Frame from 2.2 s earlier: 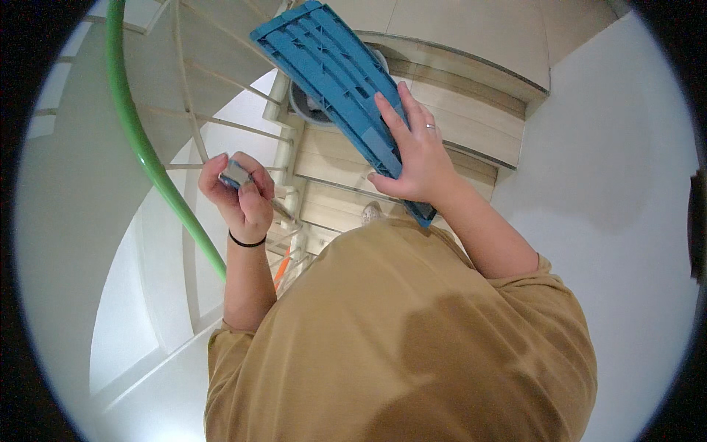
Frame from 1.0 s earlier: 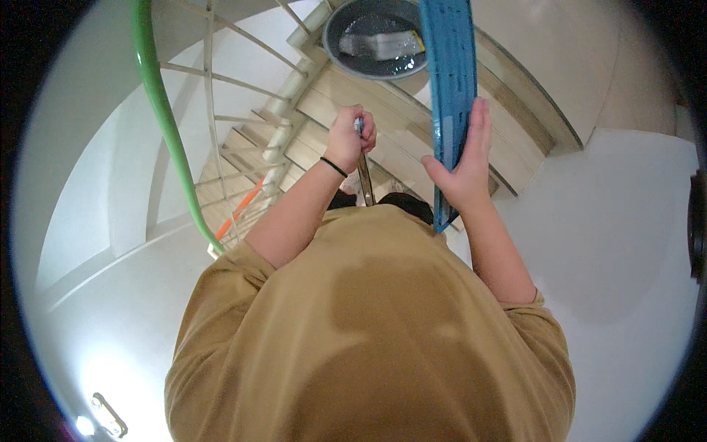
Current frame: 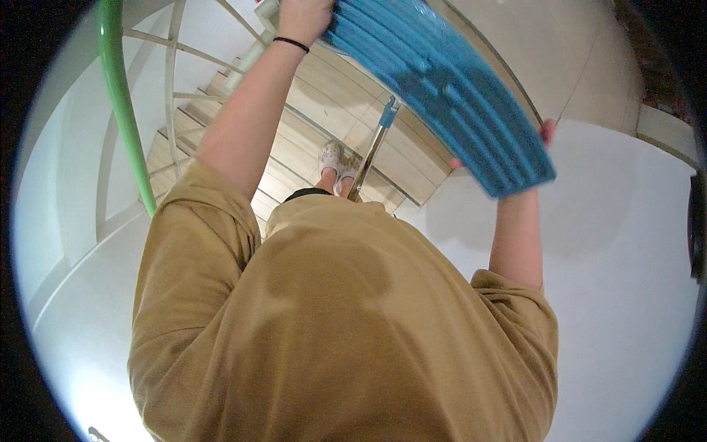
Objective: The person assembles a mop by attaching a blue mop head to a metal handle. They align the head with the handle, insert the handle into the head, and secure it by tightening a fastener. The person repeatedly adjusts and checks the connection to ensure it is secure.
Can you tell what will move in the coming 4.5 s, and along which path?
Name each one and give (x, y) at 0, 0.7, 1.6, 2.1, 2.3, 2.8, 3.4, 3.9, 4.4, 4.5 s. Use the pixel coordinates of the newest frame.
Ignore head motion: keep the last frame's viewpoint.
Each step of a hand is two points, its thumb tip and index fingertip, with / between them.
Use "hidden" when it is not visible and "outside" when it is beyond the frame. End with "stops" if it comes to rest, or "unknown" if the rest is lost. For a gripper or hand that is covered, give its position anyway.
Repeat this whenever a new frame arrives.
blue flat mop head: (440, 88) (433, 62) (449, 94) (451, 103) (451, 100) (460, 95) stops
left hand: outside (345, 9)/(358, 11) (412, 13)/(418, 18) (418, 24)/(424, 33) (420, 24)/(426, 32) (428, 23)/(434, 31) (428, 28)/(435, 38) (421, 38)/(429, 44) (412, 43)/(419, 50) (407, 43)/(417, 49)
right hand: (550, 128)/(482, 95) (511, 121)/(507, 107) (523, 182)/(485, 146) (520, 174)/(491, 148) (521, 171)/(491, 146) (527, 163)/(504, 144) (525, 169)/(505, 150) (530, 161)/(506, 140) (523, 166)/(498, 133) (522, 165)/(495, 130)

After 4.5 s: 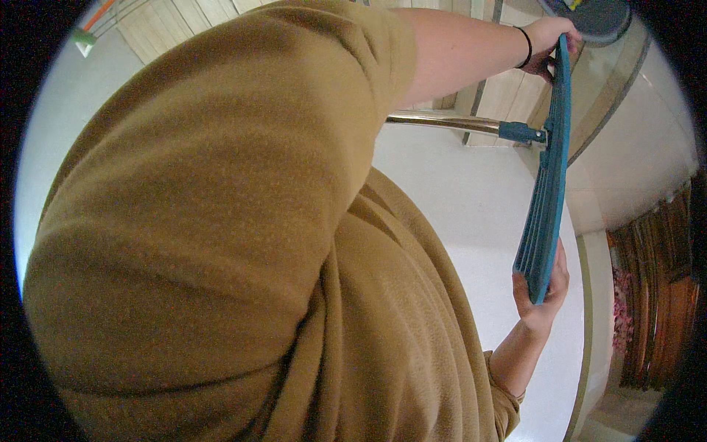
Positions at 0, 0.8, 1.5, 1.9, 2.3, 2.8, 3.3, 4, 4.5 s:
blue flat mop head: (553, 149) (555, 178) (557, 179) (558, 180) (620, 193) (562, 184) (566, 196) (573, 197) (562, 195)
metal mop handle: (455, 123) (532, 155) (539, 165) (539, 176) (514, 122) (467, 127) (473, 140) (547, 197) (448, 146)
left hand: (580, 40)/(574, 51) (575, 208)/(520, 164) (558, 214)/(528, 163) (546, 220)/(522, 162) (613, 245)/(582, 160) (553, 221)/(525, 164) (571, 238)/(534, 179) (548, 198)/(547, 184) (554, 191)/(519, 213)
right hand: (520, 274)/(542, 229) (511, 310)/(540, 262) (531, 306)/(579, 231) (596, 101)/(572, 95) (653, 123)/(636, 113) (613, 114)/(591, 107) (596, 99)/(584, 95) (605, 89)/(591, 83) (598, 86)/(583, 79)

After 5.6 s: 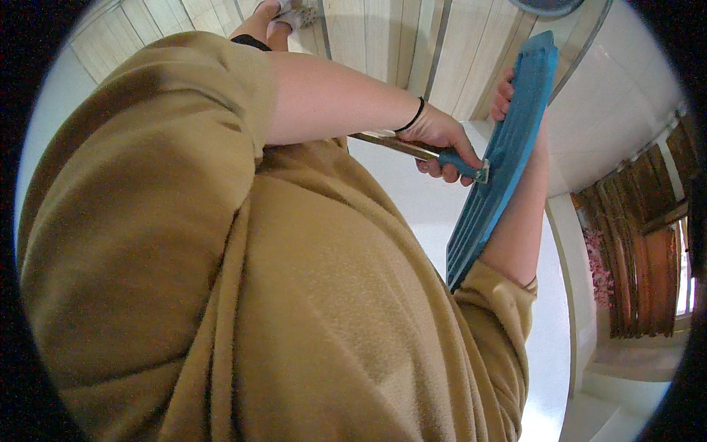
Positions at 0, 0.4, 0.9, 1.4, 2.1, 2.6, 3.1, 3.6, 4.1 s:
blue flat mop head: (503, 168) (491, 173) (501, 183) (506, 175) (504, 165) (514, 160) (516, 158) (512, 162) (509, 164)
metal mop handle: (407, 148) (405, 156) (410, 164) (410, 152) (405, 145) (413, 147) (413, 145) (411, 148) (413, 152)
left hand: (481, 170)/(462, 184) (475, 179)/(456, 192) (480, 190)/(463, 208) (488, 171)/(464, 196) (480, 174)/(455, 189) (482, 180)/(452, 178) (485, 177)/(453, 176) (486, 181)/(453, 180) (487, 185)/(455, 182)
right hand: (523, 73)/(506, 69) (490, 66)/(479, 72) (514, 77)/(502, 79) (531, 79)/(514, 71) (529, 64)/(504, 62) (547, 84)/(521, 77) (552, 81)/(526, 75) (541, 72)/(516, 68) (530, 48)/(505, 56)

